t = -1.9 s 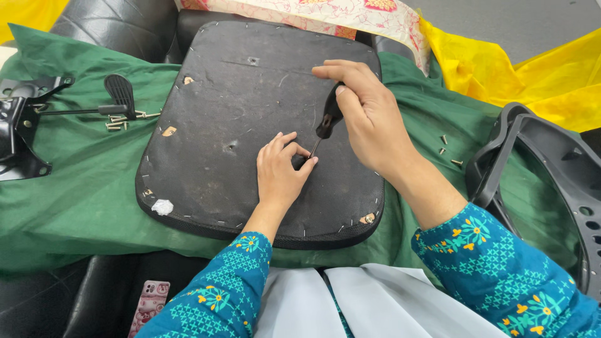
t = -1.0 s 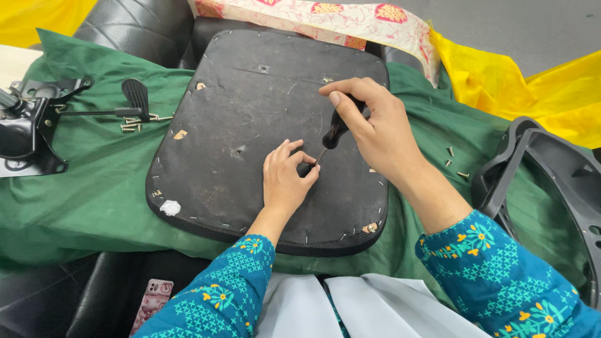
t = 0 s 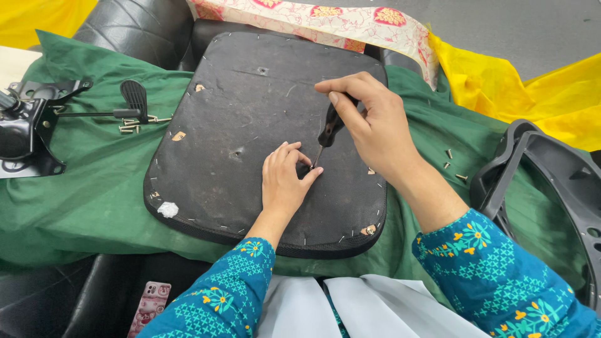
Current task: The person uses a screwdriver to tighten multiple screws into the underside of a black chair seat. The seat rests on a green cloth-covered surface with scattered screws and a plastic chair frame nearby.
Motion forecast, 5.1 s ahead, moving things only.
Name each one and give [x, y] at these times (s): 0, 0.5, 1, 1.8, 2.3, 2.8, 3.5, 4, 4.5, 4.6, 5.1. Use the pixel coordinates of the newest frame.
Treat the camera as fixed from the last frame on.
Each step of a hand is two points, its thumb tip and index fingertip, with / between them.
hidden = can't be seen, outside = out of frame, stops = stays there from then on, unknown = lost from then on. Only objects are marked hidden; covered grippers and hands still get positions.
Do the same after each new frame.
black-handled screwdriver: [329, 131] [327, 133] [330, 132] [322, 133] [325, 132] [318, 130] stops
right hand: [336, 97]/[323, 87] [338, 98]/[322, 82] [347, 98]/[323, 85] [329, 104]/[314, 87] [340, 101]/[319, 82] [331, 95]/[314, 78] [331, 91]/[313, 76] [331, 93]/[312, 74] [324, 95]/[309, 79] [328, 98]/[309, 78] [311, 98]/[306, 85]

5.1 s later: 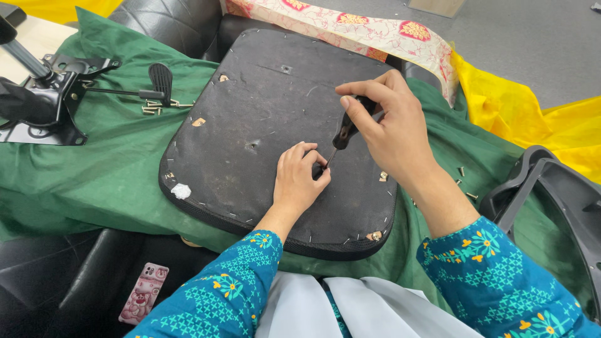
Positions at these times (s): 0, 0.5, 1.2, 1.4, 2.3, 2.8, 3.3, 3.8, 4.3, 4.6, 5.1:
black-handled screwdriver: [345, 132] [343, 133] [347, 130] [345, 129] [339, 130] [343, 129] [345, 130] [368, 133] [359, 150] [357, 159] [349, 159]
right hand: [346, 101]/[342, 88] [360, 102]/[345, 81] [359, 97]/[351, 80] [362, 92]/[349, 71] [340, 93]/[334, 84] [352, 93]/[345, 78] [352, 99]/[343, 84] [372, 114]/[380, 107] [365, 161]/[365, 152] [353, 169]/[348, 165] [343, 172]/[348, 172]

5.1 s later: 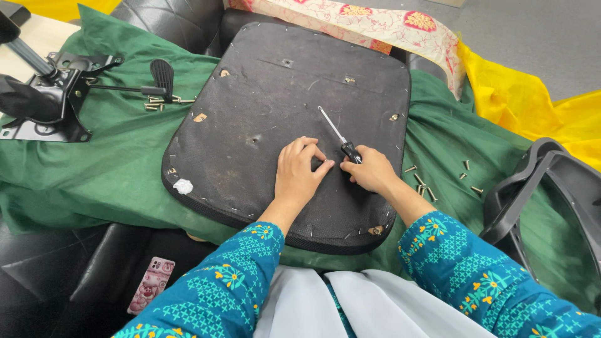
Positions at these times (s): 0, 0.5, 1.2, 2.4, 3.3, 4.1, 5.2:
right hand: [343, 165]/[349, 165] [334, 159]/[352, 167] [332, 164]/[342, 155] [332, 163]/[343, 158] [335, 160]/[347, 156] [342, 161]/[349, 156] [344, 158]/[351, 156]

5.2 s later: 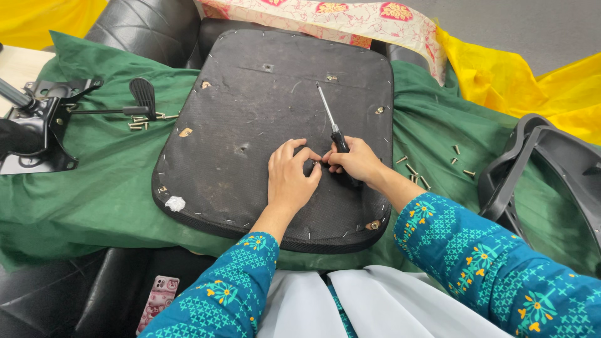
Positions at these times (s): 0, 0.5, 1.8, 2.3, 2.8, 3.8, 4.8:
black-handled screwdriver: [339, 141] [339, 142] [324, 142] [327, 143] [323, 142] [326, 142] [319, 142]
silver screw: [319, 161] [316, 162] [311, 159] [312, 163] [308, 157] [312, 162] [306, 160]
left hand: [318, 165]/[315, 160] [309, 161]/[309, 152] [308, 161]/[307, 149] [307, 161]/[307, 150] [307, 161]/[306, 150] [307, 162]/[306, 150] [306, 161]/[308, 155]
right hand: [329, 157]/[335, 155] [322, 161]/[335, 154] [313, 158]/[328, 159] [315, 163]/[328, 161] [314, 157]/[326, 160] [314, 161]/[327, 160] [310, 161]/[325, 158]

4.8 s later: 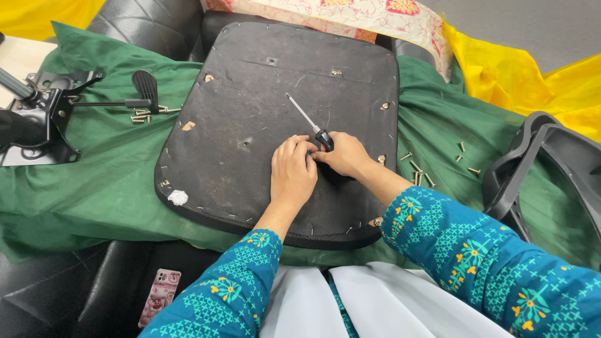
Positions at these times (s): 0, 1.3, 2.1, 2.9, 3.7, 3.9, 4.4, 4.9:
black-handled screwdriver: [323, 137] [435, 158] [440, 130] [247, 113] [245, 112] [249, 115] [259, 113] [241, 79]
silver screw: [310, 155] [323, 158] hidden hidden hidden hidden [317, 155] [317, 155]
left hand: [310, 156]/[312, 150] [326, 161]/[320, 157] [321, 156]/[309, 136] [240, 144]/[229, 128] [237, 138]/[230, 135] [236, 139]/[230, 129] [236, 136]/[231, 133] [243, 139]/[238, 135]
right hand: [314, 156]/[328, 154] [419, 169]/[431, 172] [424, 140]/[434, 140] [242, 129]/[248, 122] [234, 135]/[247, 124] [235, 140]/[251, 128] [251, 125]/[262, 117] [241, 72]/[247, 35]

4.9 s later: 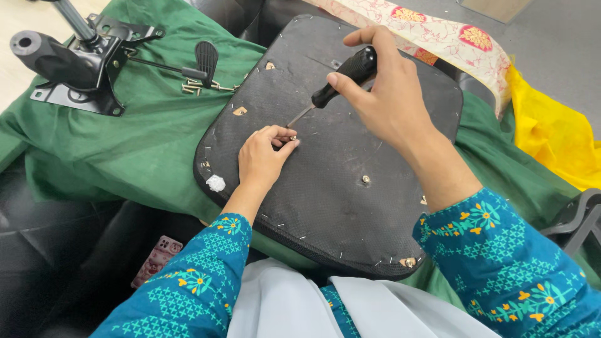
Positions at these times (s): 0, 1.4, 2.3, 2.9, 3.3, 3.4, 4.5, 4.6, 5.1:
black-handled screwdriver: [331, 89] [313, 91] [301, 92] [298, 95] stops
right hand: [333, 82]/[353, 47] [310, 50]/[308, 24] [296, 55]/[283, 40] [291, 65]/[277, 35] [289, 70]/[272, 35] [284, 73]/[271, 38] [295, 65]/[282, 41] [293, 66]/[283, 43] [289, 68]/[282, 42]

